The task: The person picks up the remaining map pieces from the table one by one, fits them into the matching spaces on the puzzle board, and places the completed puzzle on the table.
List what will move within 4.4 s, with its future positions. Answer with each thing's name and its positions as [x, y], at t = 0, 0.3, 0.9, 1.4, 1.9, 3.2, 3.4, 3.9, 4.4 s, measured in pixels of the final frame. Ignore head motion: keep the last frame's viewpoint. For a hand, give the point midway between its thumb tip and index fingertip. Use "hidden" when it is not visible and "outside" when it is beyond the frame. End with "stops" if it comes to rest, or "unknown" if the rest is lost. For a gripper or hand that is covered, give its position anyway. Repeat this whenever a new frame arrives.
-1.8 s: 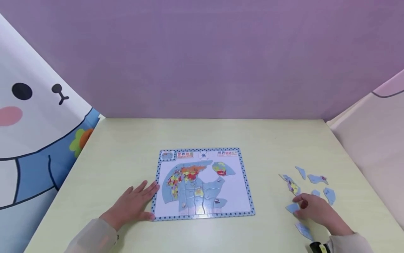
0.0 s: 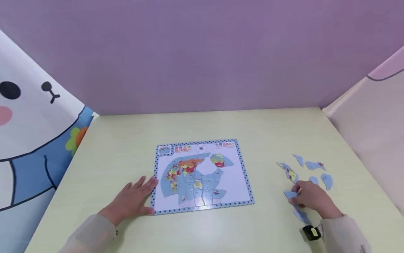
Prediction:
plain blue curved-edge puzzle piece: [288, 195] [281, 192] [230, 174] [215, 177] [203, 183] [174, 194] [172, 195] [171, 199] [171, 200]

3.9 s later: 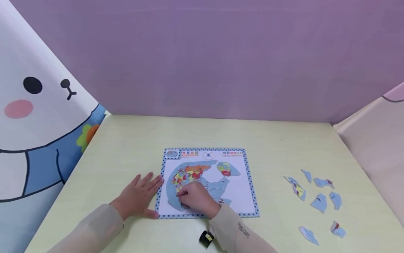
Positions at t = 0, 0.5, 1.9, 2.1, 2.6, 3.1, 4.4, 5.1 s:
right hand: [175, 199] [176, 200] [178, 202] [178, 202] [185, 200] [219, 199] [305, 233] [306, 234]

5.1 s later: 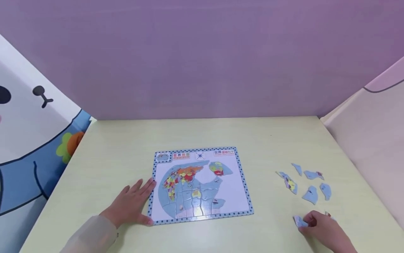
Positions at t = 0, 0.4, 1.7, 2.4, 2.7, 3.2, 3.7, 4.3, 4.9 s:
blue puzzle piece with pale edge patch: [300, 223] [296, 222] [277, 205] [266, 204] [264, 206] [260, 204] [250, 198] [237, 198] [233, 203]
right hand: [300, 227] [292, 221] [275, 202] [271, 205] [271, 210] [261, 205] [251, 199] [237, 197] [233, 203]

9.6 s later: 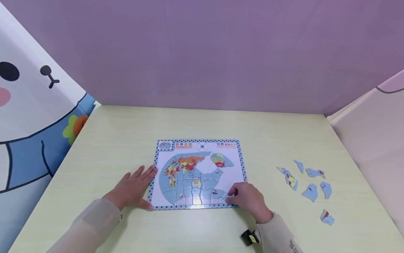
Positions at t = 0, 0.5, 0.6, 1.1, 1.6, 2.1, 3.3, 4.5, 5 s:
right hand: [227, 200] [226, 200] [225, 200] [223, 198] [223, 199] [228, 193] [299, 194] [317, 192] [313, 193]

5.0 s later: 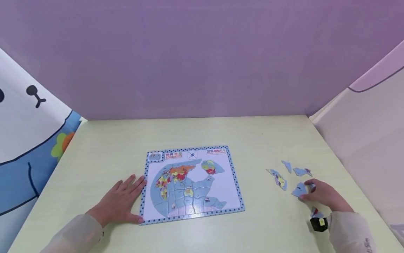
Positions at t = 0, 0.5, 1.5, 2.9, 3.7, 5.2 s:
wide blue puzzle piece with small dark mark: [300, 190] [300, 191] [284, 189] [227, 189] [217, 188] [214, 191]
right hand: [302, 191] [302, 192] [288, 185] [232, 182] [224, 182] [217, 184]

